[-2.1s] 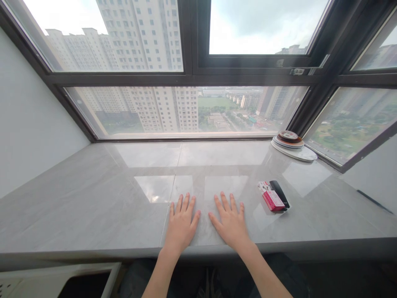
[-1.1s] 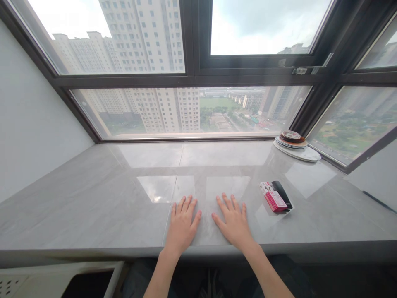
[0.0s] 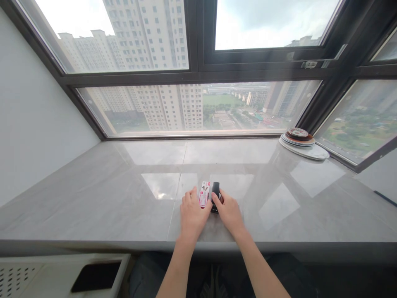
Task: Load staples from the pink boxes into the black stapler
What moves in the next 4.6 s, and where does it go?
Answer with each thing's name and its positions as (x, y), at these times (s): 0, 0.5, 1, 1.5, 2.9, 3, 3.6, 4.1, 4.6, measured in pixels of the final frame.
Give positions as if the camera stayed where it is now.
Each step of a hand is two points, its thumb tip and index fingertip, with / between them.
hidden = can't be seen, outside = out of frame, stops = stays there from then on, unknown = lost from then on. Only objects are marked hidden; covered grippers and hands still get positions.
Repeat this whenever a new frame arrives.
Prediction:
black stapler: (215, 195) (230, 201) (227, 201) (231, 199) (225, 200) stops
pink staple box: (203, 199) (171, 189) (163, 202) (161, 208) stops
pink staple box: hidden (199, 203) (199, 203) (210, 210) (218, 216) (215, 217) (207, 216) (219, 216) (220, 215)
small white patterned box: (205, 186) (206, 178) stops
left hand: (208, 199)/(198, 188) (176, 189)/(171, 187) (179, 204)/(174, 197) (210, 215)/(207, 205) (208, 225)/(208, 215) (208, 224)/(209, 212) (205, 224)/(208, 204) (204, 215)/(203, 220) (213, 213)/(214, 206)
right hand: (216, 194)/(215, 199) (230, 198)/(229, 202) (225, 202)/(230, 193) (235, 203)/(231, 195) (225, 204)/(225, 206) (219, 203)/(217, 205) (207, 213)/(207, 216) (231, 213)/(234, 221) (243, 199)/(243, 190)

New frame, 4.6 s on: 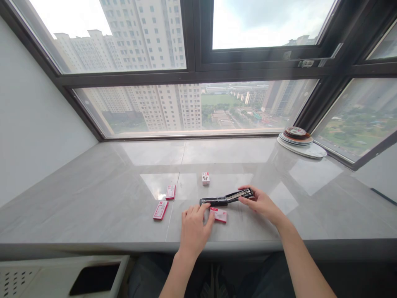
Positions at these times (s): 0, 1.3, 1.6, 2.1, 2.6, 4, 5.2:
black stapler: (226, 199) (227, 198) (229, 203) (227, 200) (188, 203) (167, 199) (167, 199)
pink staple box: (160, 210) (161, 210) hidden hidden hidden (150, 205) (150, 205)
pink staple box: (171, 191) (171, 191) (173, 190) (199, 180) (175, 191) (156, 190) (156, 190)
pink staple box: (219, 215) (169, 210) (177, 203) hidden hidden (158, 206) (158, 206)
small white patterned box: (205, 178) (205, 178) (205, 178) (207, 180) (181, 193) (162, 190) (162, 190)
left hand: (212, 213)/(213, 206) (172, 209)/(166, 210) (182, 201)/(176, 186) (209, 192)/(210, 182) (181, 205)/(184, 195) (216, 210)/(214, 194) (214, 210)/(213, 195)
right hand: (241, 199)/(242, 190) (226, 198)/(229, 196) (227, 199)/(226, 197) (227, 196)/(223, 197) (189, 201)/(186, 199) (227, 209)/(226, 194) (227, 209)/(227, 194)

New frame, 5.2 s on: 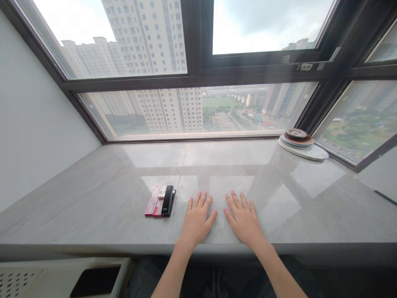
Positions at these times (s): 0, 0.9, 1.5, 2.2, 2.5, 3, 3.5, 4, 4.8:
black stapler: (168, 200) (168, 200) (168, 200) (168, 200) (180, 193) (216, 196) (222, 195) stops
pink staple box: (158, 208) (158, 208) (158, 208) (158, 208) (158, 208) (158, 208) (161, 205) (218, 216) (217, 216)

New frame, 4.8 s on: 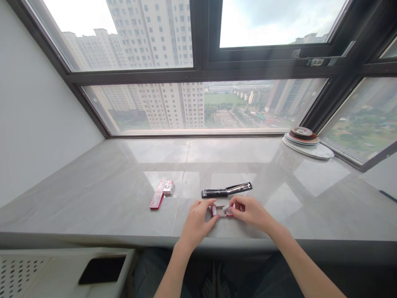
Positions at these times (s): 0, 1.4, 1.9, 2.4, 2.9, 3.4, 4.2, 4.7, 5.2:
black stapler: (226, 191) (230, 199) (230, 200) (215, 201) (241, 198) (224, 205) stops
pink staple box: (156, 200) (156, 200) (156, 200) (156, 200) (156, 200) (156, 200) (172, 211) (214, 208) (214, 209)
pink staple box: (223, 211) (226, 214) (226, 214) (226, 214) (218, 205) (214, 209) (212, 210) hidden hidden
left hand: (216, 218)/(217, 201) (212, 209)/(211, 201) (212, 208)/(211, 201) (210, 208)/(210, 201) (212, 218)/(229, 211) (211, 199)/(214, 197) (175, 215)/(173, 200) (216, 221)/(219, 202) (162, 189)/(165, 177)
right hand: (232, 209)/(231, 210) (216, 203)/(215, 201) (245, 202)/(243, 203) (217, 203)/(219, 200) (239, 191)/(239, 190) (225, 201)/(224, 195) (225, 201)/(224, 196) (225, 202)/(223, 199) (225, 202)/(223, 200)

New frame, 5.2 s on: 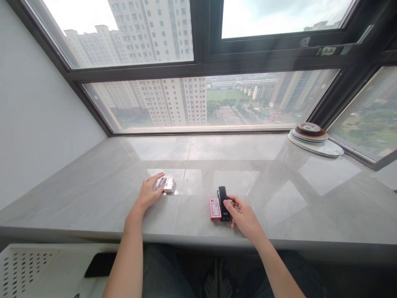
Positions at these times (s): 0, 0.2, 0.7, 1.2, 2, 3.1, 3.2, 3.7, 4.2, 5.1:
black stapler: (224, 203) (223, 203) (223, 203) (224, 203) (224, 201) (304, 188) stops
pink staple box: (160, 184) (162, 195) (214, 207) (216, 208) (216, 206) (296, 192) stops
small white patterned box: (169, 185) (169, 185) (169, 185) (169, 185) (213, 190) (285, 179) stops
left hand: (163, 188)/(166, 175) (161, 202)/(161, 189) (215, 219)/(216, 198) (208, 206)/(205, 188) (212, 187)/(213, 190) (249, 194)/(248, 190) (228, 199)/(231, 195) (208, 204)/(209, 189) unknown
right hand: (227, 202)/(225, 199) (226, 201)/(225, 198) (226, 201)/(224, 198) (228, 209)/(229, 198) (219, 221)/(219, 200) unknown

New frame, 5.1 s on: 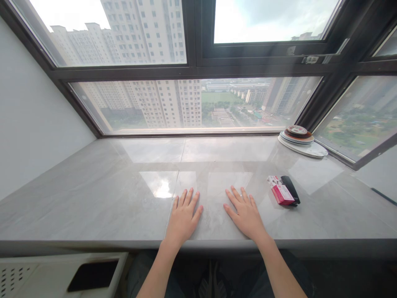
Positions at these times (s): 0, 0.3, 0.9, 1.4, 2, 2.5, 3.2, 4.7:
black stapler: (291, 190) (291, 190) (291, 190) (290, 189) (210, 191) (232, 196) (228, 196) (223, 199)
pink staple box: (284, 194) (284, 194) (284, 194) (283, 193) (199, 195) (171, 189) (152, 205) (153, 208)
pink staple box: hidden hidden hidden hidden hidden (197, 198) (197, 198) (207, 214)
small white patterned box: (274, 180) (274, 180) (274, 180) (274, 180) (202, 181) stops

